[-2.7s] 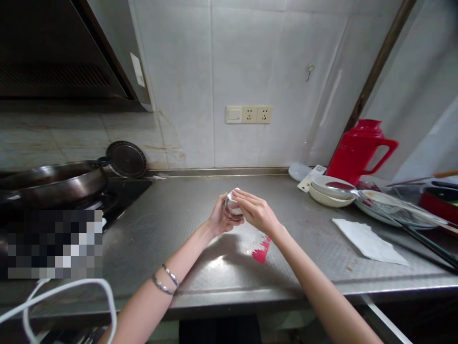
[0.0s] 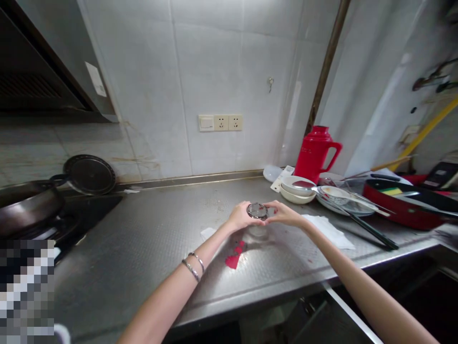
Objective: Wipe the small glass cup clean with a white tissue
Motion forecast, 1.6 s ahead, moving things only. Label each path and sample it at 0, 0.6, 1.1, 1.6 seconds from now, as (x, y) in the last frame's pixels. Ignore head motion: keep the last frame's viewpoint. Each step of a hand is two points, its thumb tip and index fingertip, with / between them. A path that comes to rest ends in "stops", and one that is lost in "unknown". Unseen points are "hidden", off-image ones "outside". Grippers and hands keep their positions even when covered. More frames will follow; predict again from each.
small glass cup: (259, 212) (278, 219) (279, 220) (273, 224)
left hand: (265, 225)/(257, 209) (284, 233)/(273, 216) (285, 235)/(269, 214) (194, 214)/(191, 210)
right hand: (264, 222)/(259, 207) (284, 230)/(277, 216) (285, 227)/(278, 211) (226, 212)/(224, 206)

